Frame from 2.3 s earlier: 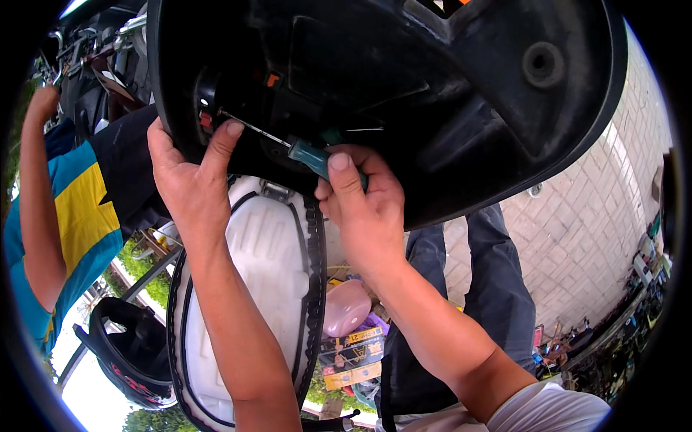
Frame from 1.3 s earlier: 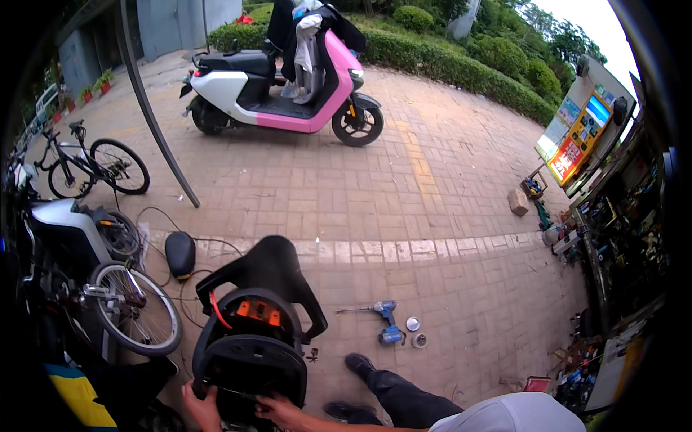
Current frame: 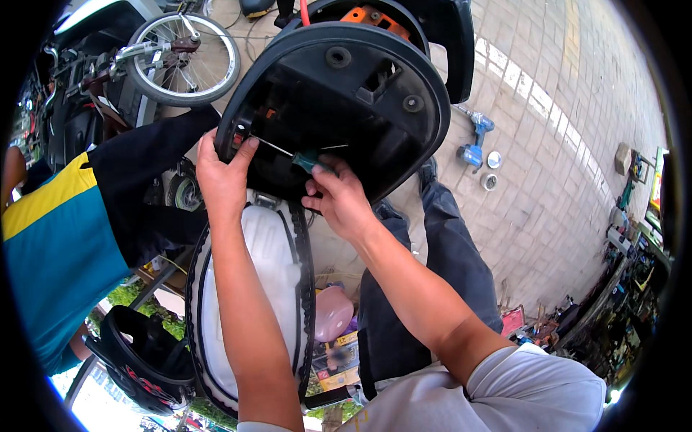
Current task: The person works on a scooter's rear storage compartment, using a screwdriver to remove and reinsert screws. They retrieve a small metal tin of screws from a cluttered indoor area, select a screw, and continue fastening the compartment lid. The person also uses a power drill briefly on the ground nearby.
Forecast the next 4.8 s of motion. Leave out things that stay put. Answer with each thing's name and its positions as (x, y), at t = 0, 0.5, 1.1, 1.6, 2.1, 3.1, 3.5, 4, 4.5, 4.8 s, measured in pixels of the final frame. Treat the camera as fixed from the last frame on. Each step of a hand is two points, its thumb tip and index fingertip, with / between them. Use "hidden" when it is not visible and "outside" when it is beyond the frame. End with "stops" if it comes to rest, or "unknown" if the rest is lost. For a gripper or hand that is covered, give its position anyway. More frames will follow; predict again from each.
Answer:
left hand: (256, 140)/(234, 133) (252, 142)/(234, 138) (257, 140)/(235, 134) (242, 143)/(232, 131) (238, 144)/(231, 131) (237, 140)/(231, 134) (237, 142)/(230, 139) (223, 152)/(211, 147) (265, 144)/(259, 130) (266, 143)/(259, 128)
right hand: (323, 154)/(317, 163) (318, 160)/(316, 160) (317, 164)/(318, 159) (320, 157)/(317, 156) (326, 149)/(318, 159) (311, 175)/(318, 166) (314, 172)/(321, 164) (307, 168)/(312, 162) (307, 163)/(309, 154) (306, 162)/(310, 152)

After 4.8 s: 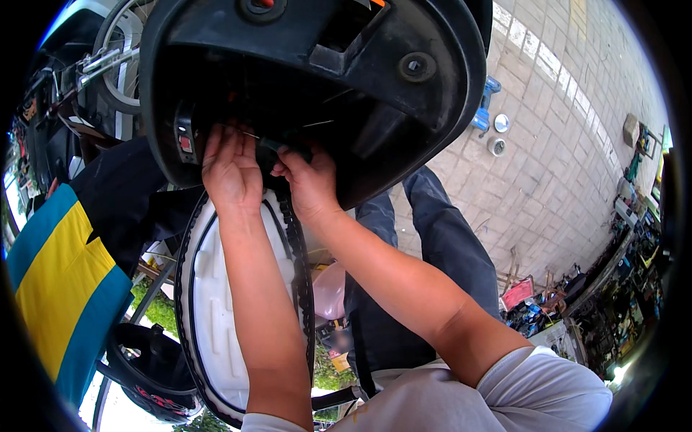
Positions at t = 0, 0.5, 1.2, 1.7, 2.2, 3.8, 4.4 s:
black plastic scooter storage bucket: (311, 86) (311, 86) (311, 86) (306, 115) (281, 118) (214, 89) (292, 105)
small teal-handled screwdriver: (270, 144) (270, 144) (278, 146) (285, 136) hidden hidden (265, 145)
left hand: (232, 133)/(223, 117) (229, 132)/(221, 117) (180, 182)/(190, 175) (213, 106)/(217, 110) (190, 122)/(201, 114) (179, 105)/(176, 93) (183, 120)/(190, 116)
right hand: (282, 149)/(287, 135) (278, 149)/(287, 131) (290, 143)/(298, 126) (295, 137)/(299, 130) (275, 157)/(270, 158) (253, 146)/(241, 149) (280, 141)/(280, 140)

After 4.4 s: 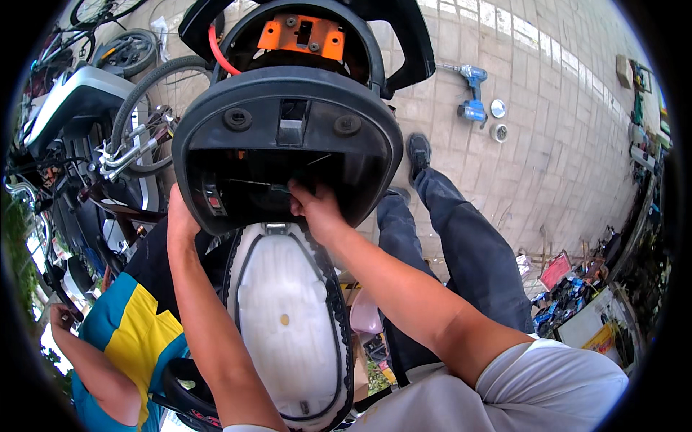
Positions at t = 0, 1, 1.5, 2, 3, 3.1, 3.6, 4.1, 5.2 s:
left hand: (205, 181)/(210, 177) (207, 181)/(209, 172) (179, 227)/(183, 222) (242, 183)/(236, 170) (240, 179)/(231, 172) stops

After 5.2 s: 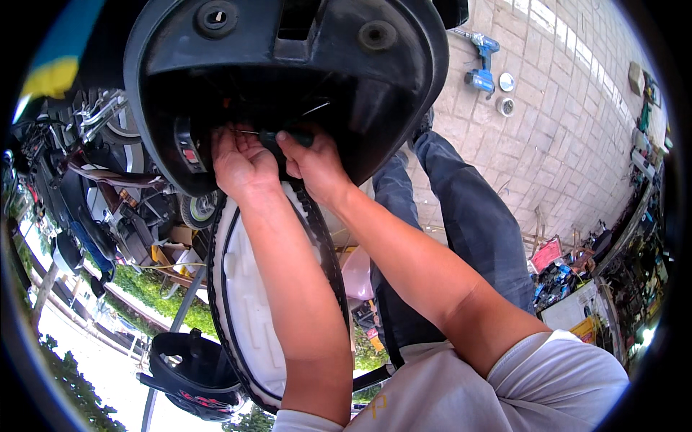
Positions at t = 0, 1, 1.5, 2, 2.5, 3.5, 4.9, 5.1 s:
black plastic scooter storage bucket: (285, 86) (285, 86) (287, 84) (288, 82) (287, 88) (289, 91) (293, 95) (292, 99)
small teal-handled screwdriver: (269, 136) (269, 133) (269, 134) (269, 133) (267, 133) (271, 132) (249, 140) (245, 172)
left hand: (225, 128)/(216, 120) (225, 124)/(217, 119) (201, 152)/(183, 146) (207, 152)/(196, 155) (206, 152)/(198, 155) (207, 149)/(199, 154) (202, 152)/(198, 149) (196, 155)/(198, 150)
right hand: (279, 135)/(284, 126) (279, 127)/(285, 130) (279, 135)/(283, 120) (279, 130)/(284, 137) (278, 129)/(281, 131) (279, 128)/(283, 123) (231, 152)/(236, 115) (228, 183)/(219, 134)

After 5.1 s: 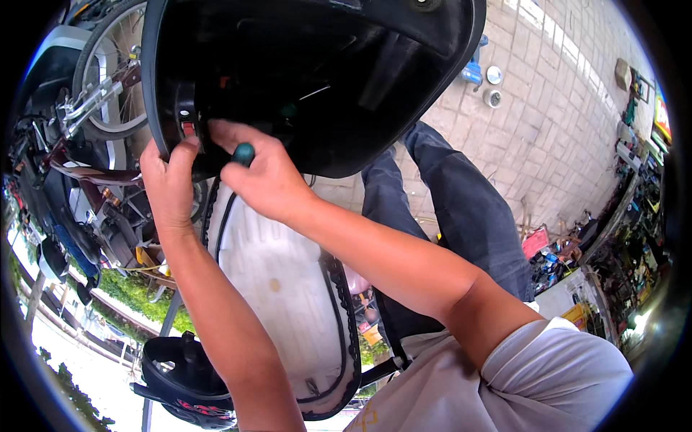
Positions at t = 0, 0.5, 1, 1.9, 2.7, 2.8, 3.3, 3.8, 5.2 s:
black plastic scooter storage bucket: (308, 67) (307, 68) (288, 89) (214, 117) (228, 125) (236, 130) (263, 106) (264, 101) (227, 95)
small teal-handled screwdriver: (242, 154) (215, 197) (434, 196) hidden hidden hidden hidden hidden hidden
left hand: (189, 135)/(190, 131) (189, 142)/(194, 130) (205, 156)/(184, 123) (190, 147)/(193, 137) (201, 140)/(202, 134) (199, 151)/(201, 145) (195, 135)/(201, 127) (183, 148)/(186, 143) (190, 139)/(196, 143)
right hand: (223, 166)/(214, 114) (210, 203)/(203, 122) (412, 207)/(398, 177) (158, 18)/outside (185, 111)/(167, 93) (180, 131)/(175, 104) (201, 96)/(188, 85) (200, 94)/(190, 80) (190, 101)/(189, 81)

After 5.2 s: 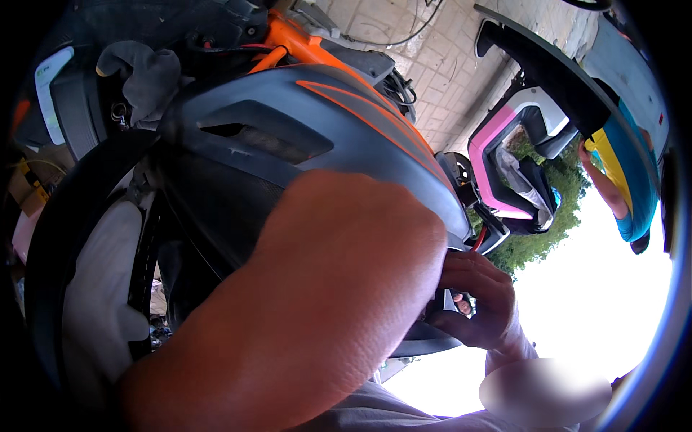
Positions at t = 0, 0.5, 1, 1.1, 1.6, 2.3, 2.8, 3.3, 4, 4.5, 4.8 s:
black plastic scooter storage bucket: (416, 337) (363, 328) (395, 310) (392, 309) (314, 262) (221, 92) (278, 232) (331, 220) (367, 286) (372, 310) (374, 303)
large green-handled screwdriver: hidden hidden hidden hidden hidden hidden hidden hidden hidden (338, 347) (358, 393)
left hand: (378, 268)/(366, 277) (344, 263)/(351, 259) (323, 276)/(322, 238) (317, 278)/(316, 235) (338, 237)/(319, 203) outside (368, 138)/(322, 113) (403, 182)/(352, 153) (382, 216)/(351, 213) (396, 231)/(351, 207) (402, 220)/(375, 198)
right hand: (429, 321)/(434, 282) (433, 358)/(446, 308) (441, 350)/(457, 322) (436, 348)/(454, 322) (464, 348)/(471, 330) (262, 288)/(264, 278) (356, 299)/(365, 287) (313, 289)/(310, 281) (233, 152)/(235, 139) (317, 354)/(358, 333) (322, 384)/(374, 407)

